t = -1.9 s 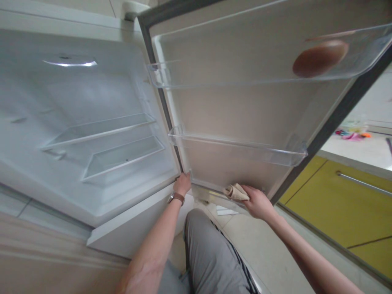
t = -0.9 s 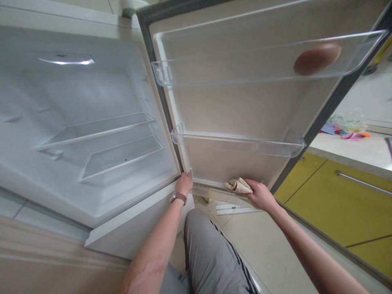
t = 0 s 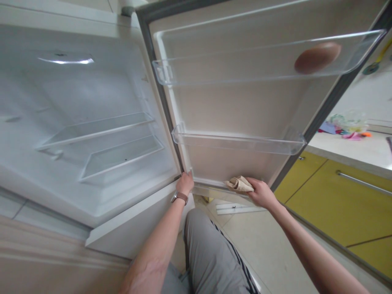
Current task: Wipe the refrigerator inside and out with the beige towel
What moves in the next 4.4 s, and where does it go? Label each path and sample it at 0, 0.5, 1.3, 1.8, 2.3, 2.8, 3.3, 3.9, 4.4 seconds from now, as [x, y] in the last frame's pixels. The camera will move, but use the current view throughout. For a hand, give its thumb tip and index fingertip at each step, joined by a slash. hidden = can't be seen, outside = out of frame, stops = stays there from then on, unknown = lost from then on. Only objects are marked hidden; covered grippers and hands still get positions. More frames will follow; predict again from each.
beige towel: [240, 185] [240, 184] [240, 184] [240, 185] [230, 194] [207, 190] [246, 194] [245, 207] [245, 223]
white refrigerator door: [243, 103] [243, 102] [243, 103] [243, 103] [243, 103] [242, 106] [239, 106] [241, 110] [242, 114]
right hand: [248, 190]/[242, 185] [248, 188]/[241, 182] [247, 189]/[241, 182] [247, 189]/[241, 182] [232, 208]/[222, 200] [204, 204]/[198, 199] [255, 205]/[245, 195] unknown

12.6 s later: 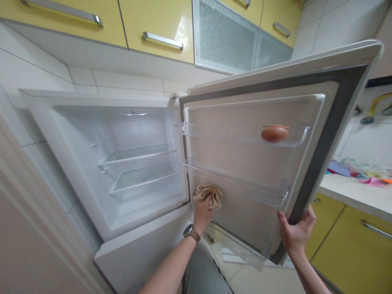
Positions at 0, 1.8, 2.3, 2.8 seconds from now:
beige towel: [209, 195] [210, 199] [228, 212] [238, 205]
left hand: [207, 211]/[212, 195] [211, 215]/[216, 202] [227, 209]/[230, 201] [235, 221]/[246, 202]

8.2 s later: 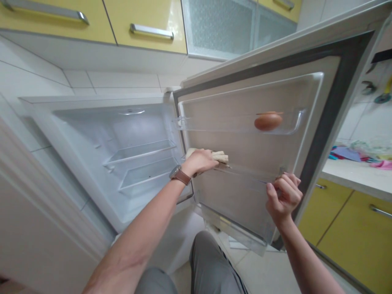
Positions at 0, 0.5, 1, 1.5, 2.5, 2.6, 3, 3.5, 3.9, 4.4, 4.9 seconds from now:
beige towel: [211, 157] [247, 169] [230, 165] [204, 160] [205, 159] [205, 159] [199, 150] [190, 155] [183, 158] [183, 174] [169, 157]
left hand: [221, 163]/[217, 163] [256, 181]/[244, 177] [234, 175]/[229, 170] [205, 165]/[202, 162] [207, 164]/[205, 161] [207, 164]/[205, 161] [193, 152]/[195, 154] unknown

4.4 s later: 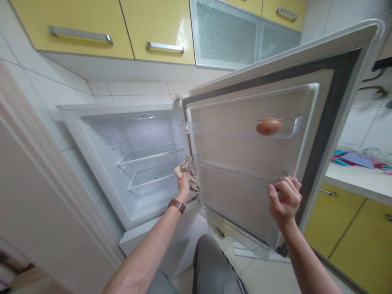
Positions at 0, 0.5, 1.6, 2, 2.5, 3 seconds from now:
beige towel: [189, 176] [177, 158] [205, 163] [201, 162] [233, 174] [229, 174]
left hand: [188, 170]/[189, 173] [177, 156]/[179, 156] [210, 171]/[210, 165] [205, 168]/[204, 163] [240, 184]/[235, 177] [233, 185]/[231, 175]

